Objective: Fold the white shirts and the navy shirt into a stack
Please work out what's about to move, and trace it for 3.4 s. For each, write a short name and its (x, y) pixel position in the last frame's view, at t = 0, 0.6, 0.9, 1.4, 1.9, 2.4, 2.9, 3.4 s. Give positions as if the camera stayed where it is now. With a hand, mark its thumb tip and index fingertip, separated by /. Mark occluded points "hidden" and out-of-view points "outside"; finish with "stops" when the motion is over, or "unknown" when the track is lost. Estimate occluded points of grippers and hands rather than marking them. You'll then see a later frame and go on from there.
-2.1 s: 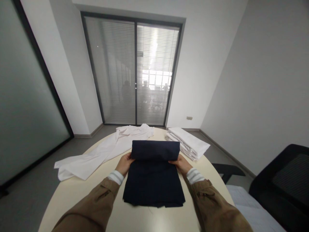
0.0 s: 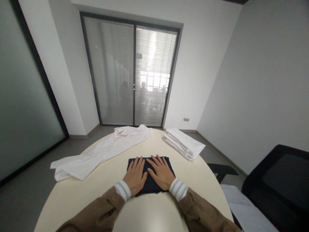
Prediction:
navy shirt: (151, 174) (149, 174) (148, 174) (149, 172) (149, 166) (155, 162) (179, 126) hidden
left hand: (146, 173)/(145, 161) (145, 172)/(145, 160) (142, 166)/(137, 156) (137, 159)/(135, 151) (136, 156)/(136, 151) (137, 159)/(137, 154) (138, 169)/(140, 160) (139, 170)/(140, 161)
right hand: (148, 170)/(146, 160) (148, 168)/(149, 158) (151, 163)/(153, 155) (160, 158)/(165, 150) (164, 160)/(162, 155) (168, 158)/(166, 152) (188, 129)/(189, 126) unknown

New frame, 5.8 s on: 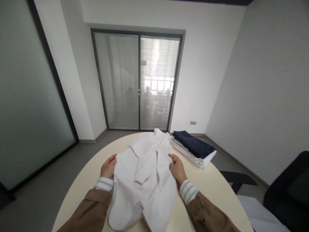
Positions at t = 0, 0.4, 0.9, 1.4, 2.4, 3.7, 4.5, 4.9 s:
white shirt: (145, 175) (146, 178) (148, 179) (149, 181) (155, 181) stops
left hand: (119, 159)/(119, 154) (135, 172)/(135, 160) (139, 180)/(139, 175) (139, 186)/(141, 169) (140, 186)/(143, 174) (140, 194)/(134, 193) (137, 178)/(139, 169) (139, 173)/(136, 166)
right hand: (171, 165)/(168, 155) (156, 173)/(159, 160) (164, 183)/(159, 173) (173, 186)/(173, 187) (176, 182)/(174, 170) (172, 176)/(174, 166) unknown

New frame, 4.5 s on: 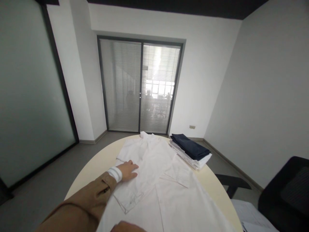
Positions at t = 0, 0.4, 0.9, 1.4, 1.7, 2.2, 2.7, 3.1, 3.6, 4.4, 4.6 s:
white shirt: (154, 180) (153, 179) (150, 179) (151, 176) (150, 175) (149, 172) (146, 168) (145, 167) (146, 169) (145, 176) (146, 175)
left hand: (136, 175)/(138, 167) (138, 170)/(135, 165) (132, 176)/(131, 169) (146, 171)/(144, 161) (146, 169)/(139, 159) (145, 168)/(141, 159) (145, 171)/(141, 160) (142, 173)/(140, 161) (144, 172)/(141, 160) (116, 157)/(114, 152) (117, 156)/(117, 154)

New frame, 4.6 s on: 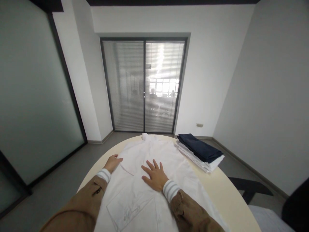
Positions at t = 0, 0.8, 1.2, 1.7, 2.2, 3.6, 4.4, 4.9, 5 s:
white shirt: (153, 179) (154, 178) (150, 173) (149, 170) (150, 168) (157, 178) (158, 178) stops
left hand: (122, 159)/(122, 156) (122, 157)/(124, 153) (124, 156)/(126, 152) (123, 155)/(128, 148) (129, 158)/(136, 153) (130, 157)/(129, 155) (139, 177)/(137, 177) (147, 174)/(148, 177) (149, 177)/(147, 180)
right hand: (143, 178)/(142, 167) (141, 185)/(141, 170) (136, 161)/(138, 156) (131, 156)/(135, 149) (133, 154)/(136, 147) (135, 177)/(137, 165) (142, 166)/(144, 158) (149, 165)/(149, 154) (151, 165)/(149, 155)

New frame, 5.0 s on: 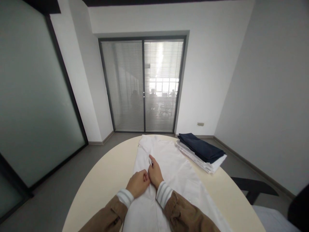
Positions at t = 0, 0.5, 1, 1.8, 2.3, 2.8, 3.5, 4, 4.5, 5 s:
white shirt: (161, 180) (161, 180) (160, 181) (161, 179) (160, 174) (161, 171) (161, 168) stops
left hand: (149, 179)/(148, 182) (152, 186)/(150, 195) (154, 207)/(159, 205) (157, 218)/(167, 199) (161, 209)/(168, 194) unknown
right hand: (151, 167)/(149, 155) (150, 163)/(149, 156) (151, 160)/(151, 155) (151, 162)/(150, 155) (144, 153)/(144, 146) (140, 143)/(140, 141) (141, 140)/(141, 137) (136, 148)/(136, 144) (132, 151)/(135, 146) (136, 151)/(136, 145)

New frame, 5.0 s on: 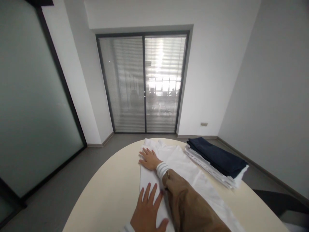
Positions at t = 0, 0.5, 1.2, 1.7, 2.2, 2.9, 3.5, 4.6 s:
white shirt: (171, 183) (180, 202) (179, 204) (173, 207) (164, 205) (165, 212) (165, 214) (162, 195)
left hand: (162, 221)/(164, 192) (158, 212)/(159, 190) (168, 210)/(167, 192) (168, 209)/(165, 189) (165, 205)/(161, 184) (163, 204)/(164, 185) (167, 212)/(166, 195) (169, 220)/(171, 208)
right hand: (140, 161)/(140, 153) (190, 192)/(191, 176) (203, 191)/(197, 176) (181, 186)/(174, 164) (173, 204)/(164, 183) outside/(166, 212) outside (179, 155)/(178, 152)

